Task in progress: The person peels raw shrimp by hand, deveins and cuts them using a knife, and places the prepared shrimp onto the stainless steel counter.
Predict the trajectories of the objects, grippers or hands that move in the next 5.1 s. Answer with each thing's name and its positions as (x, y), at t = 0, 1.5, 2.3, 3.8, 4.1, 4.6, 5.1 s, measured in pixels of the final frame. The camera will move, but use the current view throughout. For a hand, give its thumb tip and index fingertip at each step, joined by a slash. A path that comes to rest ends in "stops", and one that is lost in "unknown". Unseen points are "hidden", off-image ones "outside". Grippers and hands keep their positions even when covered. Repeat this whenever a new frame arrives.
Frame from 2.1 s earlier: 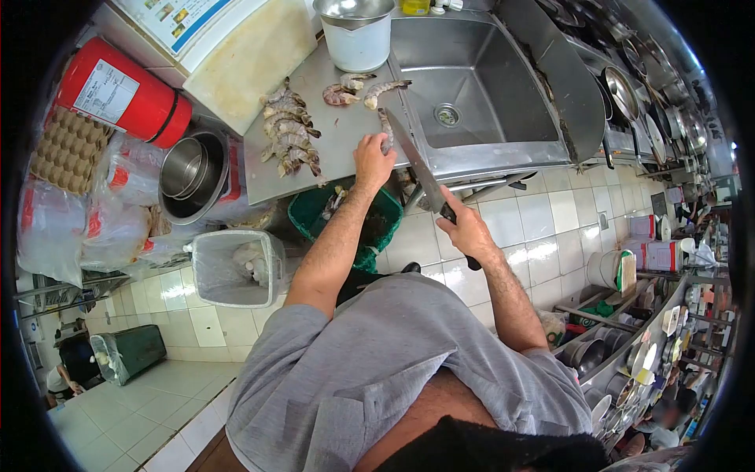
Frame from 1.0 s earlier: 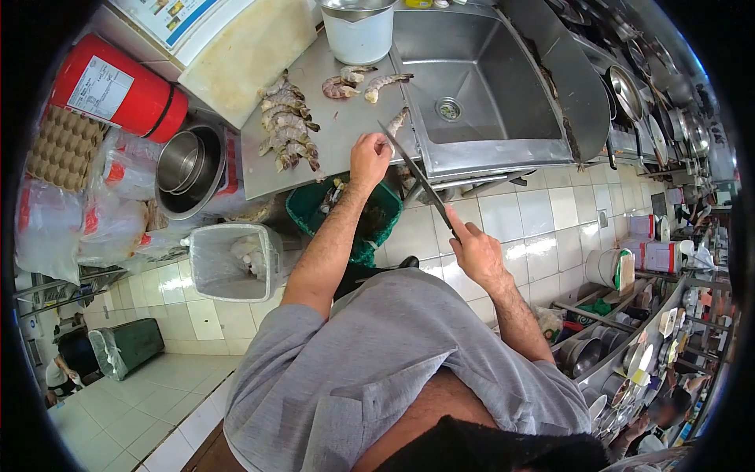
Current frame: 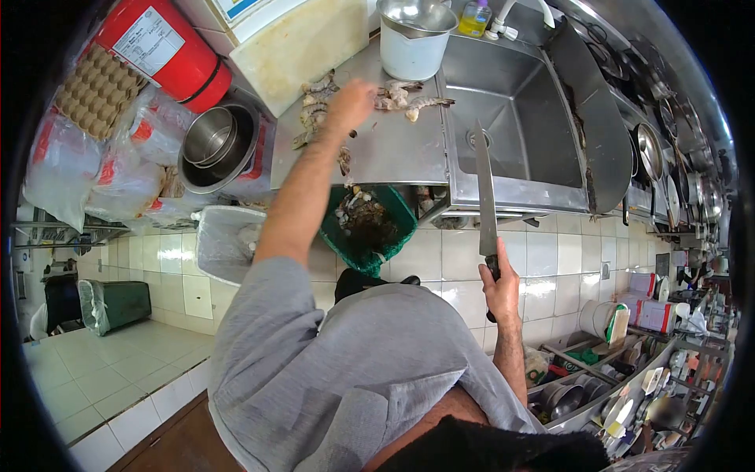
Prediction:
long knife with black handle: (487, 212) (452, 205) (444, 215) (473, 230) (459, 201) (467, 196) (460, 203)
left hand: (365, 100)/(372, 91) (424, 148)/(427, 138) (427, 147)/(425, 138) (426, 153)/(414, 144) (416, 160)/(419, 150) (422, 160)/(421, 149) (424, 163)/(426, 151)
right hand: (485, 266)/(501, 236) (449, 239)/(461, 210) (438, 251)/(451, 220) (474, 281)/(484, 247) (471, 256)/(475, 223) (481, 254)/(483, 219) (477, 262)/(476, 227)

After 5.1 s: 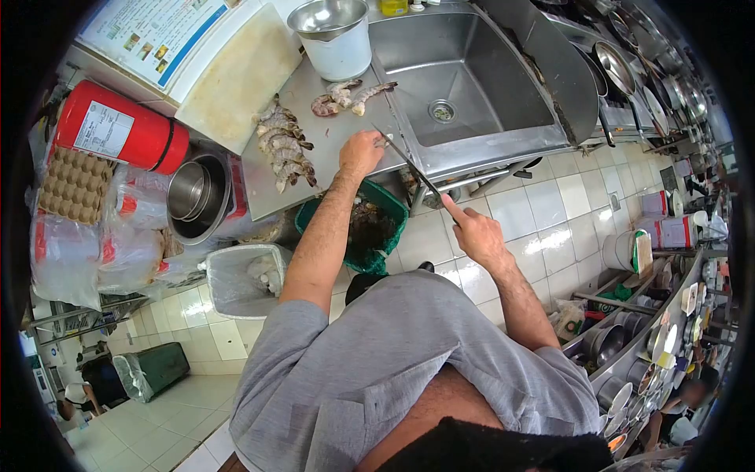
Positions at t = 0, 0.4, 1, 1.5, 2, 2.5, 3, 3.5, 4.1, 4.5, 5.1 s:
long knife with black handle: (423, 177) (424, 176) (413, 170) (417, 177) (414, 175) (418, 182) (410, 173) (405, 173) (409, 179) stops
left hand: (381, 150)/(380, 139) (381, 149)/(375, 139) (382, 151)/(378, 141) (382, 150)/(374, 142) (380, 152)/(372, 143) stops
right hand: (459, 229)/(446, 195) (451, 222)/(443, 186) (446, 218)/(432, 186) (456, 232)/(443, 199) (442, 222)/(433, 185) (456, 236)/(442, 203) (444, 224)/(435, 189) (441, 222)/(428, 189) (446, 233)/(433, 200) (447, 230)/(435, 197) (445, 226)/(435, 191)

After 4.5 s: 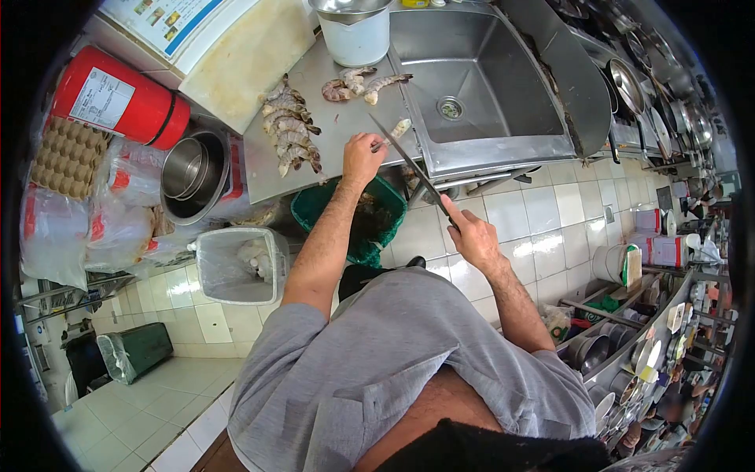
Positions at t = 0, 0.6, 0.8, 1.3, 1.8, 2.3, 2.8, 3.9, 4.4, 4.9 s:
long knife with black handle: (420, 175) (425, 173) (435, 176) (432, 184) (427, 175) (440, 186) (452, 182) (425, 176) (420, 170) (426, 186)
raw peeled shrimp: (395, 132) (396, 129) (397, 133) (401, 148) (393, 147) (403, 147) (409, 143) (390, 120) stops
left hand: (383, 148)/(380, 143) (387, 146)/(382, 138) (387, 141)/(385, 136) (385, 154)/(383, 146) (389, 151)/(386, 140) (398, 153)/(397, 142) (405, 151)/(407, 137) (387, 140)/(381, 132) stops
right hand: (453, 230)/(445, 195) (451, 226)/(446, 190) (461, 228)/(456, 194) (474, 238)/(462, 205) (461, 230)/(452, 195) (474, 244)/(465, 208) (466, 235)/(470, 197) (451, 229)/(446, 192) (445, 220)/(439, 182) (456, 245)/(449, 208)

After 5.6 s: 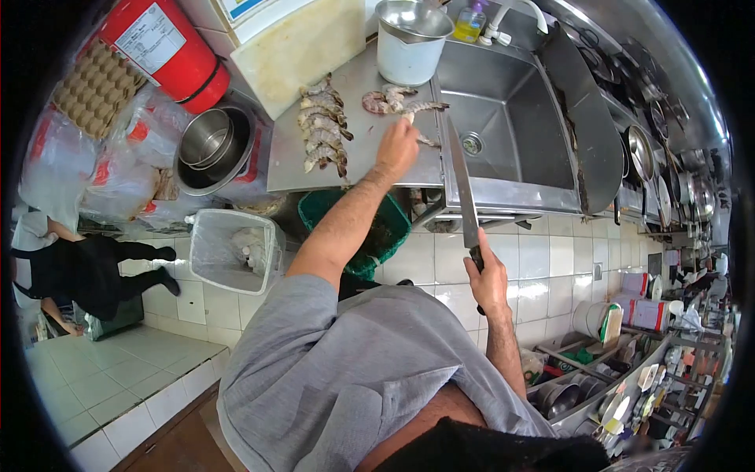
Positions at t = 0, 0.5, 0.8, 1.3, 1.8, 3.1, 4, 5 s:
long knife with black handle: (466, 203) (461, 203) (460, 210) (468, 223) (456, 215) (440, 231) (442, 247) (454, 206)
raw peeled shrimp: (420, 138) (387, 118) stops
raw peeled shrimp: hidden (323, 141) (342, 134) (409, 157) (421, 152) (417, 156) stops
left hand: (413, 145)/(416, 134) (337, 140)/(321, 133) (356, 124)/(349, 116) (341, 171)/(327, 157) (420, 159)/(423, 148) (424, 157)/(422, 148) (418, 165)/(415, 145) (404, 165)/(408, 154)
right hand: (468, 261)/(482, 228) (463, 258)/(477, 226) (462, 262)/(477, 230) (463, 269)/(478, 242) (452, 257)/(467, 228) (436, 271)/(448, 241) (444, 295)/(453, 263) (468, 259)/(470, 227)

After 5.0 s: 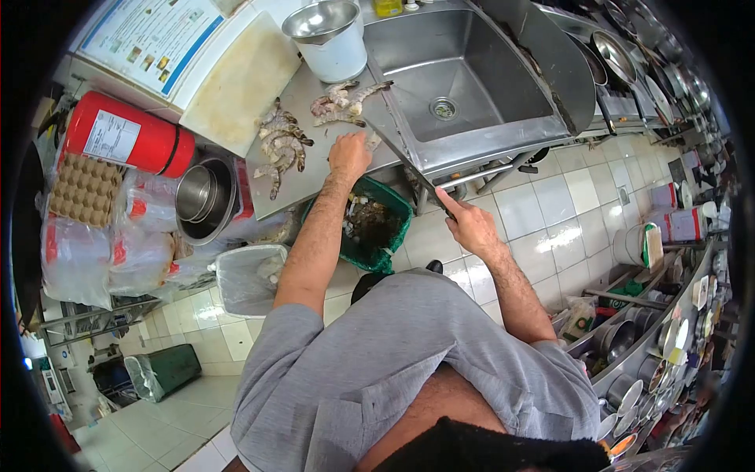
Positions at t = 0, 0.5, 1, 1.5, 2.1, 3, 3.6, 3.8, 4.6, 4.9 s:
left hand: (363, 153)/(364, 142) (373, 148)/(372, 137) stops
right hand: (451, 220)/(439, 188) (455, 221)/(440, 189) (461, 225)/(446, 193) (446, 213)/(432, 179) (460, 228)/(443, 198) (453, 226)/(437, 195) (433, 213)/(426, 176) (444, 217)/(429, 184) (435, 215)/(424, 179) (450, 228)/(433, 198)

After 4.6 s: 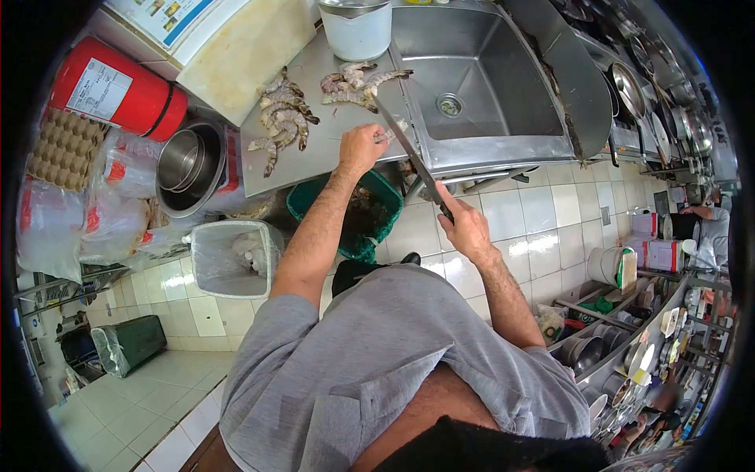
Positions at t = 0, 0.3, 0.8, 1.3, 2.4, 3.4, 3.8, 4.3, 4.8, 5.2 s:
long knife with black handle: (421, 169) (421, 176) (418, 170) (412, 170) (413, 176) (420, 176) (405, 165) (431, 175) (445, 167) (436, 163)
raw peeled shrimp: (394, 130) (394, 131) (393, 129) (393, 130) (387, 129) (386, 137) (386, 136) (392, 138) (396, 139) (367, 120)
left hand: (387, 142)/(379, 132) (387, 142)/(381, 136) (382, 143)/(376, 134) (384, 144)/(378, 134) (377, 146)/(372, 140) (369, 145)/(367, 136) (369, 144)/(365, 133) (388, 142)/(385, 131) (390, 145)/(392, 128) (379, 138)/(358, 117)
right hand: (442, 218)/(439, 181) (454, 234)/(444, 202) (439, 220)/(436, 184) (437, 218)/(430, 185) (445, 231)/(436, 196) (463, 227)/(447, 193) (442, 212)/(429, 178) (467, 235)/(458, 198) (461, 223)/(465, 184) (450, 223)/(458, 184)

